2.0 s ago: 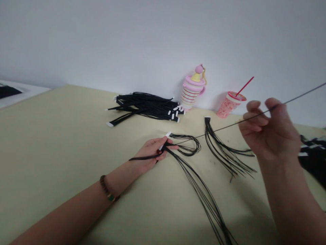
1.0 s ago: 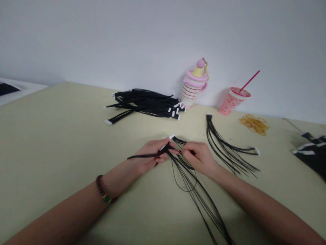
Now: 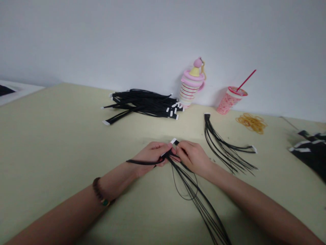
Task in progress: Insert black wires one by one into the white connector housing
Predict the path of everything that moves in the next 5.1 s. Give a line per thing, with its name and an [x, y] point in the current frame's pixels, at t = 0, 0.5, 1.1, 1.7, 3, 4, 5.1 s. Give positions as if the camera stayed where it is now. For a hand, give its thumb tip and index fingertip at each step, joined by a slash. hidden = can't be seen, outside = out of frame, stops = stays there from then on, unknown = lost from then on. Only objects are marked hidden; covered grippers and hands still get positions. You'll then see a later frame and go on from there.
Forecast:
black wire harness with white connectors: [168, 154] [164, 147] [166, 148] [165, 148] [163, 146] [166, 151] [169, 154]
left hand: [174, 145]/[177, 154] [167, 136]/[170, 144] [168, 138]/[172, 146] [164, 136]/[168, 141] [163, 136]/[168, 140] [169, 141]/[173, 148] [173, 145]/[176, 152]
right hand: [176, 149]/[178, 154] [186, 142]/[188, 134] [194, 131]/[197, 134] [178, 153]/[176, 158] [263, 107]/[251, 114] [176, 147]/[174, 153] [175, 146]/[175, 152]

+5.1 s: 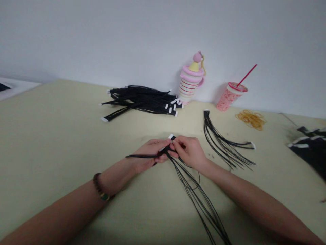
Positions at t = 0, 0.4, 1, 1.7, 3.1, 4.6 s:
black wire harness with white connectors: [168, 150] [165, 144] [163, 144] [165, 146] stops
left hand: [172, 141]/[174, 149] [166, 135]/[169, 141] [164, 134]/[167, 139] [169, 135]/[170, 143] [170, 136]/[172, 144] [169, 137]/[171, 146]
right hand: [174, 143]/[174, 149] [200, 125]/[195, 126] [179, 147]/[180, 151] [172, 153]/[169, 153] [232, 138]/[228, 142] [174, 143]/[172, 147]

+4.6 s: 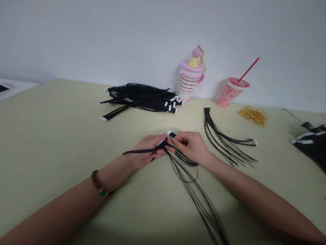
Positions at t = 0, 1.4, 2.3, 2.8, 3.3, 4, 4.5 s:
black wire harness with white connectors: [165, 146] [166, 148] [162, 140] [161, 141] [166, 149] [162, 162] [162, 162]
left hand: [168, 135]/[171, 144] [170, 137]/[173, 146] [163, 130]/[166, 136] [163, 130]/[167, 136] [170, 138]/[173, 145] [164, 150]/[167, 156] [166, 150]/[169, 158]
right hand: [174, 141]/[172, 144] [175, 140]/[176, 143] [193, 131]/[194, 135] [175, 148]/[176, 153] [187, 165]/[183, 167] [189, 185]/[184, 188] [190, 180]/[184, 184]

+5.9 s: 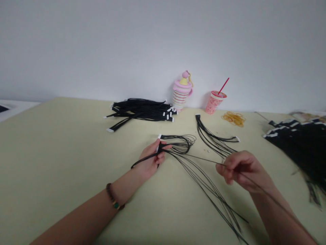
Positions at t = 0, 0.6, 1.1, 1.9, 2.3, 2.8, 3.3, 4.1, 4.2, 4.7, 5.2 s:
right hand: [237, 175]/[234, 168] [186, 128]/[183, 128] [169, 144]/[168, 148] [169, 143]/[167, 148] [170, 142]/[168, 150] [168, 143]/[168, 149] [176, 140]/[178, 131] [183, 134]/[187, 129] [184, 131]/[188, 126] [176, 141]/[175, 138] [166, 151]/[164, 154]

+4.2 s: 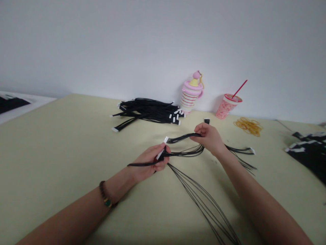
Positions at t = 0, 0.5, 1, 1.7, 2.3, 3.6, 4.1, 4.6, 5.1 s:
left hand: [166, 145]/[169, 153] [161, 142]/[166, 148] [161, 142]/[167, 147] [160, 142]/[166, 146] [161, 142]/[166, 147] [161, 143]/[164, 149] [163, 144]/[165, 151] stops
right hand: [191, 137]/[196, 132] [181, 150]/[180, 146] [170, 158]/[167, 162] [177, 162]/[173, 166] [172, 160]/[173, 167] [223, 118]/[221, 117] [170, 151]/[171, 156] stops

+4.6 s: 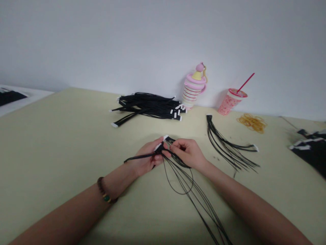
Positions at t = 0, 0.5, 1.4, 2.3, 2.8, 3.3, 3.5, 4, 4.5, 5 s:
left hand: [164, 139]/[167, 147] [164, 139]/[166, 147] [164, 138]/[168, 148] [161, 134]/[164, 144] [160, 134]/[164, 142] [163, 135]/[166, 143] stops
right hand: [172, 147]/[172, 153] [171, 147]/[170, 153] [175, 142]/[174, 145] [187, 134]/[186, 136] [175, 155]/[176, 161] [168, 151]/[165, 155] [170, 152]/[164, 150] [170, 152]/[172, 159] [172, 152]/[170, 151] [176, 151]/[172, 152]

